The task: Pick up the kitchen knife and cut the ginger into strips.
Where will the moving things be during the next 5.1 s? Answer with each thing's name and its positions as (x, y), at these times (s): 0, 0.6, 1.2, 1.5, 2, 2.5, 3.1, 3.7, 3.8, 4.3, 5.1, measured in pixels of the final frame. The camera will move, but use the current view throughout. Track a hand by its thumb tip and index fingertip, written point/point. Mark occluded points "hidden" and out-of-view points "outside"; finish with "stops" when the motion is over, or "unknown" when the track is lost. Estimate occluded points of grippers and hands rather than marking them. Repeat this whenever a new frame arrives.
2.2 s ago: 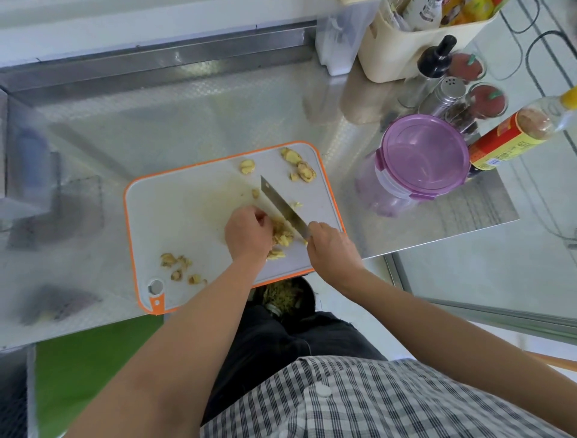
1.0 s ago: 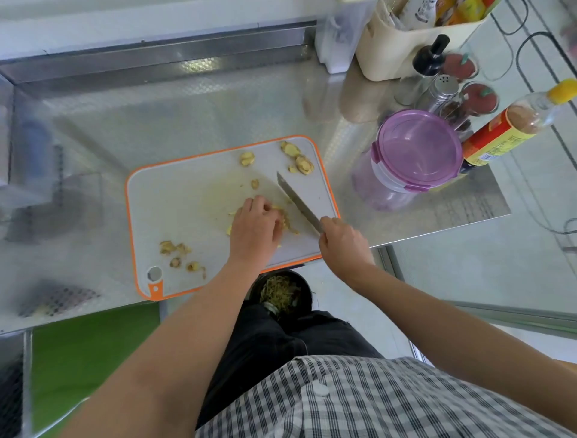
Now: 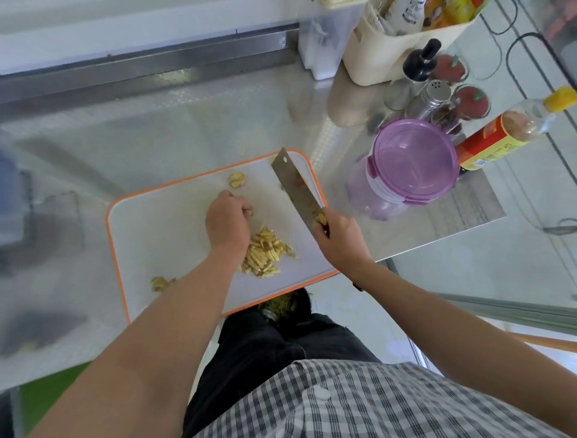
steel kitchen knife with black handle: (306, 200) (322, 195) (317, 195) (304, 202) (297, 212) (291, 216) (290, 215) (291, 217) (290, 217) (299, 207) (306, 208)
small ginger bit: (286, 187) (286, 184) (290, 184) (276, 203) (276, 211) (275, 213) (275, 214) (274, 214) (274, 214) (279, 205) hidden
left hand: (241, 211)/(247, 209) (280, 182)/(278, 183) (286, 190)/(283, 187) (278, 201)/(273, 203) (275, 207)/(270, 211) (273, 208)/(273, 211) (271, 210)/(272, 210) (270, 214)/(273, 213) (270, 215)/(273, 214) (268, 209)/(270, 214) (245, 223)/(247, 227)
right hand: (322, 222)/(331, 231) (336, 216)/(344, 225) (332, 217)/(338, 226) (326, 222)/(333, 229) (320, 231)/(327, 239) (315, 235)/(315, 241) (309, 235)/(312, 241) (312, 237)/(315, 244) (310, 236)/(312, 244) (322, 227)/(321, 233) (332, 228)/(327, 229)

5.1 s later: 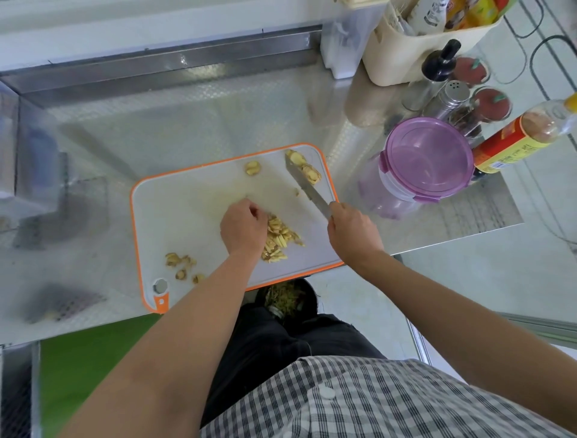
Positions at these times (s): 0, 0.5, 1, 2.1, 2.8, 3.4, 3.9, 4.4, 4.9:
steel kitchen knife with black handle: (316, 197) (302, 214) (296, 186) (292, 192) (284, 185) (279, 184) (277, 187) stops
round ginger slice: (252, 168) (252, 168) (252, 167) (274, 196) stops
left hand: (256, 208)/(258, 212) (252, 210)/(255, 211) (247, 178)/(242, 155) (271, 196)/(268, 195) (269, 199)/(271, 199) (268, 197)/(270, 199) (266, 197)/(269, 199) (268, 198)/(271, 201) (265, 192)/(268, 193)
right hand: (340, 218)/(335, 218) (325, 233)/(322, 234) (313, 207)/(318, 215) (310, 210)/(315, 219) (300, 205)/(302, 210) (298, 205)/(298, 208) (297, 209)/(295, 210) (300, 209)/(298, 211) (296, 213)/(293, 213)

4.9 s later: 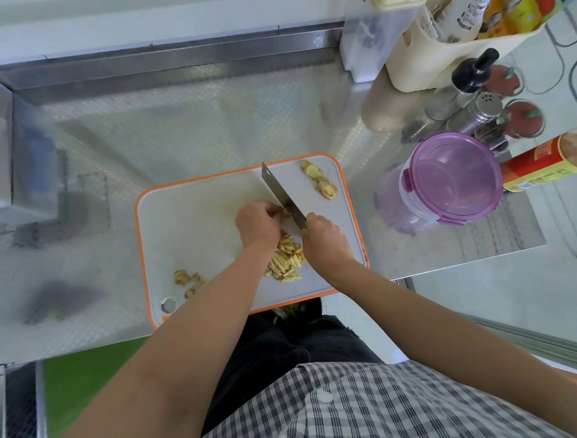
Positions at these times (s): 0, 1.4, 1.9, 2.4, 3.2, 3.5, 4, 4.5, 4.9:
steel kitchen knife with black handle: (291, 206) (288, 207) (301, 193) (298, 204) (370, 198) (363, 200) (316, 210) (297, 211) (285, 209)
thick stack of ginger slices: (327, 188) (327, 188) (327, 188) (327, 188) (332, 190) (328, 192) (277, 210) (275, 214) (273, 213)
left hand: (279, 208)/(282, 208) (276, 211)/(279, 211) (279, 211)/(278, 211) (248, 217)/(251, 218) (319, 193)/(335, 177) (318, 195)/(319, 197) (278, 217)/(270, 206) (273, 213)/(268, 210) (272, 214)/(267, 209)
right hand: (312, 231)/(309, 232) (311, 227)/(310, 231) (319, 216)/(319, 220) (324, 224)/(320, 227) (372, 215)/(384, 227) (367, 219)/(378, 229) (330, 229)/(340, 238) (315, 228)/(321, 238) (310, 230)/(308, 232)

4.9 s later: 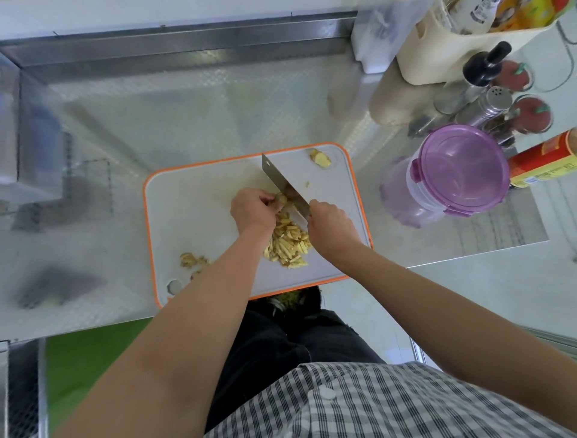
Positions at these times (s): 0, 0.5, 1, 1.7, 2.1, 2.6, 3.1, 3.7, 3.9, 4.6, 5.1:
steel kitchen knife with black handle: (294, 195) (294, 193) (293, 194) (288, 191) (281, 186) (295, 182) (297, 186) (298, 179) (296, 189) (289, 186) (292, 187)
left hand: (280, 200)/(275, 196) (280, 202)/(276, 197) (281, 201)/(276, 197) (279, 202)/(274, 198) (279, 202)/(276, 198) (286, 201)/(286, 191) (285, 194)/(282, 196) stops
right hand: (318, 217)/(316, 219) (315, 211)/(317, 217) (310, 211)/(316, 217) (308, 210)/(311, 215) (303, 209)/(304, 210) (315, 201)/(318, 205) (315, 204)/(321, 210) (314, 199)/(319, 205) (317, 204)/(322, 209) (314, 205)/(312, 207) (312, 203)/(316, 207)

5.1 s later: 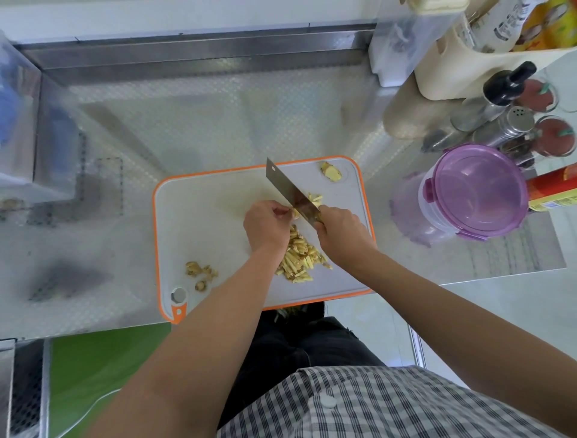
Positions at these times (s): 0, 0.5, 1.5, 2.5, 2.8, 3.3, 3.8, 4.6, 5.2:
steel kitchen knife with black handle: (300, 200) (301, 193) (296, 203) (293, 204) (288, 202) (330, 189) (315, 204) (366, 193) (328, 204)
oblong ginger slice: (331, 172) (331, 172) (331, 172) (331, 172) (331, 172) (331, 172) (331, 172) (334, 177) (308, 209)
left hand: (293, 209)/(292, 211) (292, 210)/(292, 212) (287, 211)/(289, 210) (286, 211)/(286, 211) (283, 211)/(285, 208) (286, 204)/(282, 212) (264, 199)/(263, 207) (327, 172)/(329, 167) (314, 208)/(306, 207)
right hand: (320, 218)/(324, 222) (317, 215)/(323, 221) (314, 222)/(319, 227) (315, 225)/(316, 229) (308, 226)/(309, 228) (355, 209)/(353, 213) (342, 224)/(339, 227) (370, 213)/(377, 225) (344, 225)/(352, 235)

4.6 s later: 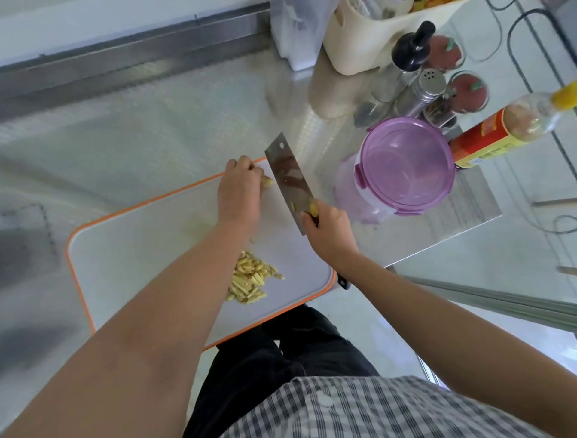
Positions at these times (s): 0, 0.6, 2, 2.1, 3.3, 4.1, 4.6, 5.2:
steel kitchen knife with black handle: (298, 194) (262, 216) (252, 219) (251, 219) (240, 217) (242, 220) (238, 221) (244, 214)
oblong ginger slice: (265, 182) (244, 225) (242, 229) (241, 229) (242, 234) (240, 238) (238, 236) (240, 244)
left hand: (256, 179)/(258, 172) (250, 222)/(242, 222) (241, 225)/(241, 226) (238, 226)/(241, 225) (229, 229)/(236, 227) (227, 228)/(233, 227) (228, 230)/(233, 227) (231, 233)/(236, 231)
right hand: (308, 213)/(316, 224) (284, 232)/(293, 241) (280, 238)/(281, 245) (279, 236)/(278, 242) (270, 239)/(268, 241) (266, 240)/(270, 246) (265, 241)/(265, 246) (261, 237)/(267, 242)

